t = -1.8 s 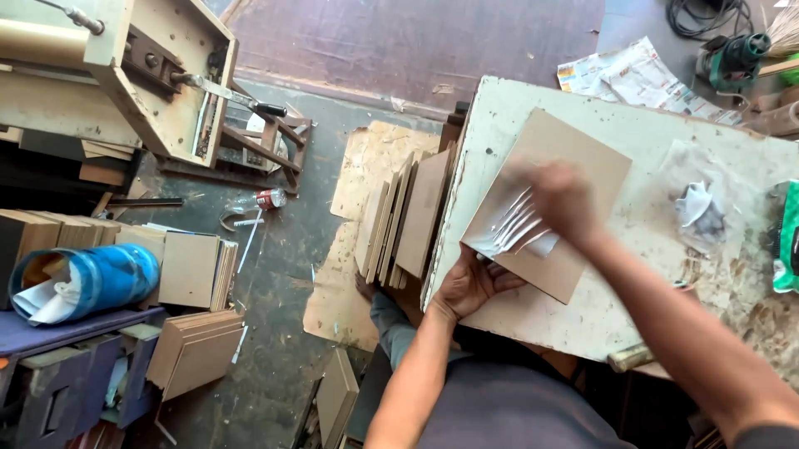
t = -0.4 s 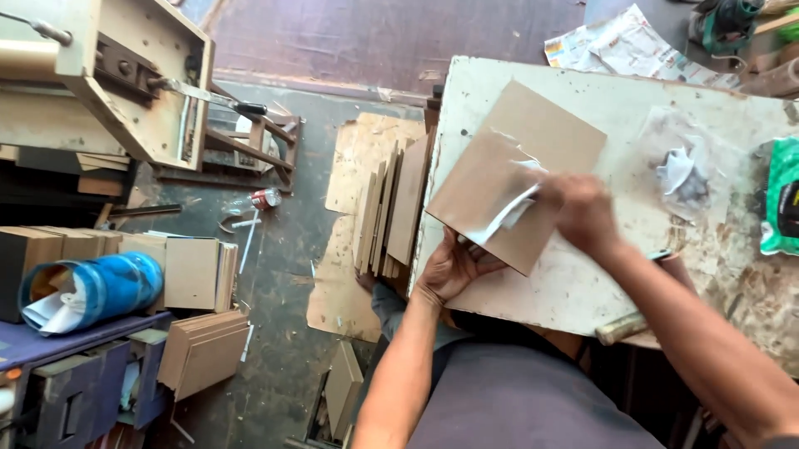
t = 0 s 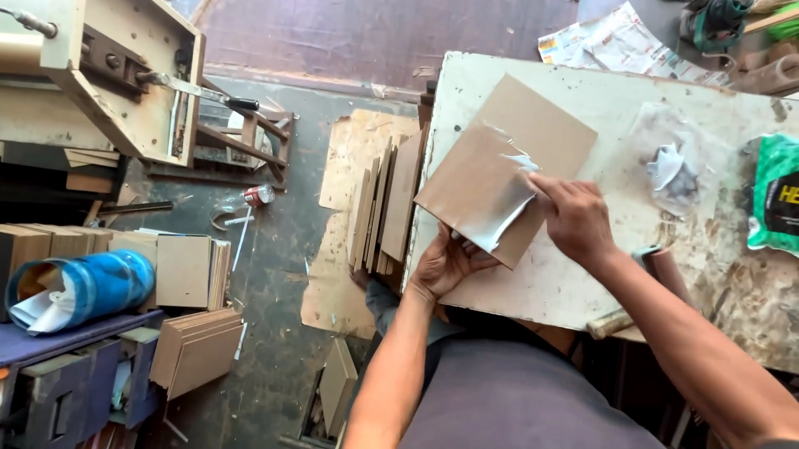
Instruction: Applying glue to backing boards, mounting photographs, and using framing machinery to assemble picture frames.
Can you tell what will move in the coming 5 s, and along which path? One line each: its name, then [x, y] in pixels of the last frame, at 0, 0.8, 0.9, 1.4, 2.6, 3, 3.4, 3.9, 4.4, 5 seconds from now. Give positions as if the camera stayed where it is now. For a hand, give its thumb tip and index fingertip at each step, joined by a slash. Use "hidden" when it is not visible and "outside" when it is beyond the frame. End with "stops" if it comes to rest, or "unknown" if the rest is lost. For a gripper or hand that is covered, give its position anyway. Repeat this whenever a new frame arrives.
brown backing board: [506, 171] [507, 170] [504, 168] [507, 167] [483, 216] [501, 216] [514, 179] stops
flat metal glue scraper: [529, 185] [528, 216] [506, 273] [514, 191] [579, 191] [530, 283] [502, 206] [443, 251] [477, 171] [465, 220]
left hand: [441, 225]/[473, 214] [442, 229]/[471, 214] [442, 227]/[472, 215] [444, 227]/[471, 214] [422, 231]/[452, 215] [477, 220]/[501, 212] [424, 229]/[465, 214] [428, 230]/[470, 222] stops
right hand: [539, 214]/[524, 211] [547, 229]/[531, 216] [534, 264]/[507, 253] [527, 202]/[511, 186] [596, 181]/[588, 175] [548, 278]/[528, 273] [517, 199]/[507, 186] [473, 239]/[450, 225] [474, 214]/[457, 199] [485, 204]/[473, 195]

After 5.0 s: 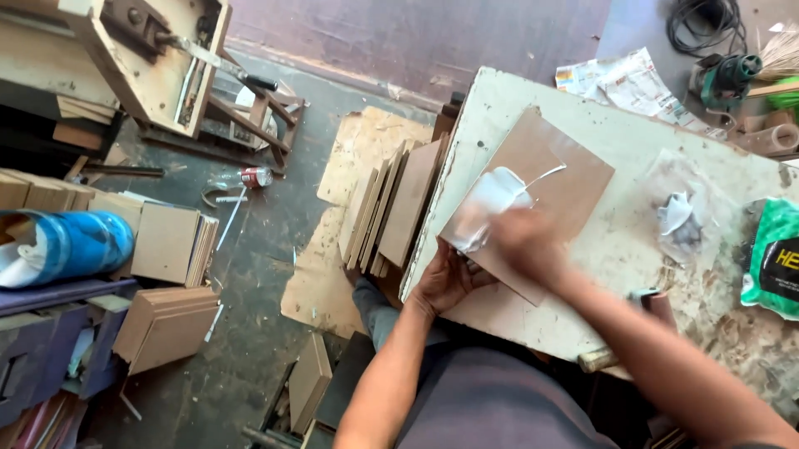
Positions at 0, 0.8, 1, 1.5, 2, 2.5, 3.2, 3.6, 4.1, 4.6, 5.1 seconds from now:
flat metal glue scraper: [481, 232] [495, 268] [511, 237] [500, 306] [557, 237] [540, 281] [580, 291] [611, 152] [462, 253] [475, 243] [487, 253]
right hand: [503, 218]/[492, 208] [522, 252]/[503, 239] [518, 254]/[513, 233] [524, 294]/[503, 287] [570, 249]/[557, 237] [561, 293]/[545, 280] [594, 299]/[577, 278] [610, 160]/[611, 155] [501, 240]/[479, 226] [505, 245]/[479, 229] [510, 253]/[492, 236]

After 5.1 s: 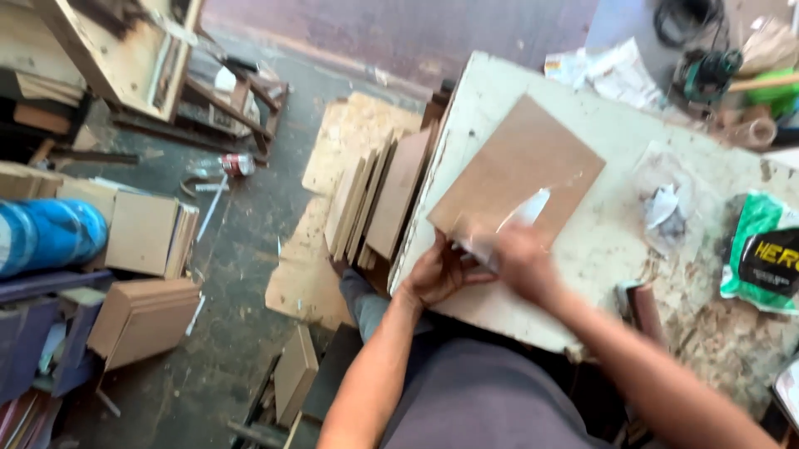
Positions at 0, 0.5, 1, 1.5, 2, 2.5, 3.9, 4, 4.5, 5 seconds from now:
brown backing board: [517, 187] [518, 186] [524, 179] [524, 188] [522, 184] [525, 185] [524, 178] [523, 180] [532, 189] [536, 205]
flat metal glue scraper: [478, 244] [495, 246] [503, 247] [554, 267] [581, 163] [554, 210] [566, 193] [533, 233] [547, 295] [658, 222]
left hand: [438, 227]/[478, 225] [439, 225]/[478, 221] [438, 225]/[475, 218] [438, 228]/[475, 221] [443, 229]/[481, 224] [450, 233]/[484, 224] [449, 231]/[480, 222] [450, 230]/[480, 221] [462, 244]/[476, 229] [457, 263]/[461, 264]
right hand: [501, 244]/[484, 227] [527, 242]/[506, 223] [524, 250]/[510, 235] [568, 273]/[556, 249] [594, 172]/[592, 163] [565, 225]/[560, 201] [587, 201]/[575, 189] [560, 244]/[542, 233] [584, 291]/[564, 286] [693, 281]/[717, 268]

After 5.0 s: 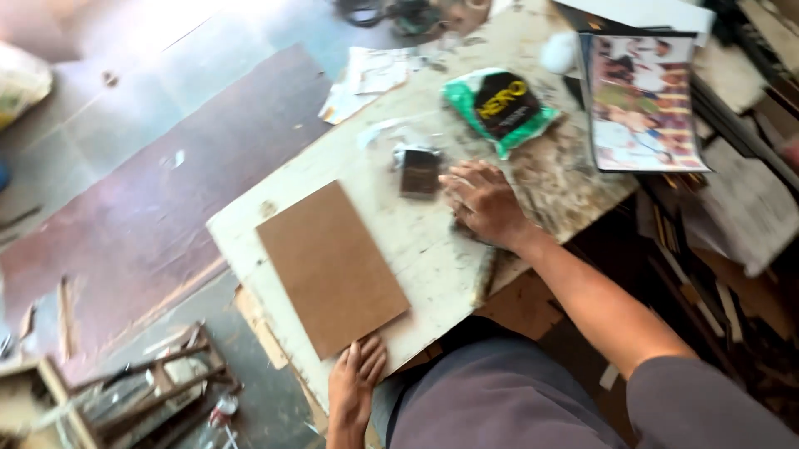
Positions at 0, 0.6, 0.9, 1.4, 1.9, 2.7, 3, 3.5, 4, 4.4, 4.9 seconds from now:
brown backing board: [332, 267] [341, 250] [341, 250] [341, 250] [341, 250] [341, 250] [341, 250] hidden hidden hidden hidden
black-bordered family group photo: [643, 102] [645, 106] [658, 124] [578, 140] [322, 314] [328, 284] [339, 273] [340, 269] stops
left hand: [350, 346]/[363, 337] [362, 349]/[371, 347] [355, 358]/[363, 352] [303, 273]/[295, 253] [202, 278]/[214, 277] [308, 201]/[306, 203] [327, 188]/[323, 189] [331, 185]/[326, 190] [331, 185]/[324, 190] [320, 193]/[315, 197] [264, 230]/[255, 237]
right hand: [458, 196]/[454, 176] [692, 164]/[713, 175] [728, 186]/[732, 183] [667, 190]/[667, 177] [393, 312]/[398, 279] [400, 309]/[407, 303] [408, 304]/[414, 298] [411, 301]/[414, 298] stops

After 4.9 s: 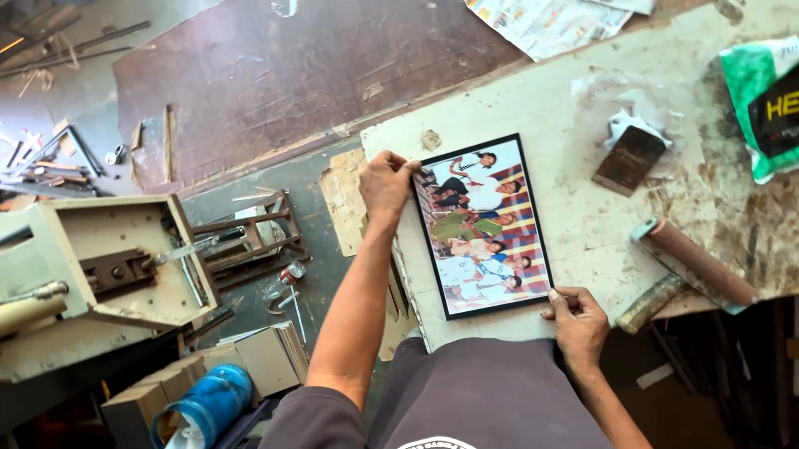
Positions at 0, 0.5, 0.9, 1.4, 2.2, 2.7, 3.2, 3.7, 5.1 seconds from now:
hand roller with wooden handle: [693, 266] [693, 266] [693, 266] [691, 257] [531, 263] [501, 171] [543, 316] [475, 216] [471, 312]
left hand: [417, 163]/[404, 166] [452, 303]/[436, 303] [459, 317]/[438, 309] [458, 318]/[433, 304] [479, 314]/[429, 276] [480, 311]/[430, 275] [459, 307]/[429, 279] [474, 314]/[427, 277] [433, 335]/[384, 296]
right hand: [552, 292]/[554, 290] [554, 290]/[558, 287] [567, 297]/[571, 290] [664, 297]/[656, 287] [515, 238]/[518, 243] [494, 156]/[495, 149] [520, 295]/[523, 299] [445, 175]/[450, 183] [449, 301]/[447, 293]

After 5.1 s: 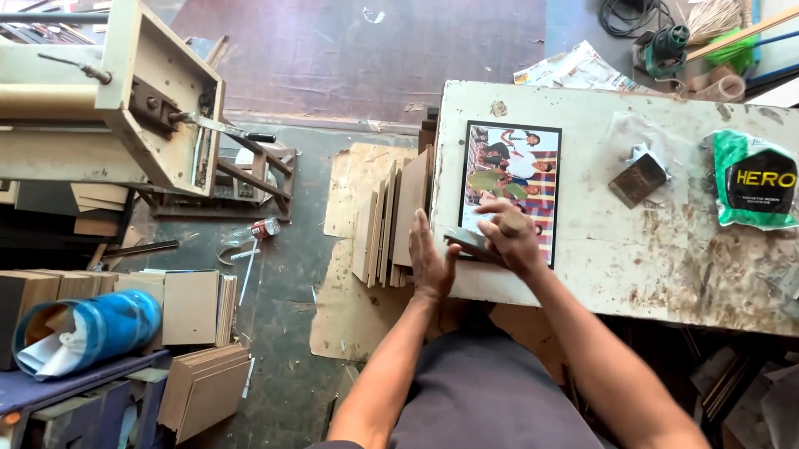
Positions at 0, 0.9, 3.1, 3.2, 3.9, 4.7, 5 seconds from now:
hand roller with wooden handle: [489, 247] [579, 101] hidden hidden hidden hidden hidden
left hand: [458, 246]/[415, 212] [500, 258]/[458, 203] unknown
right hand: [483, 222]/[482, 216] [619, 73]/[613, 86] outside outside outside outside outside

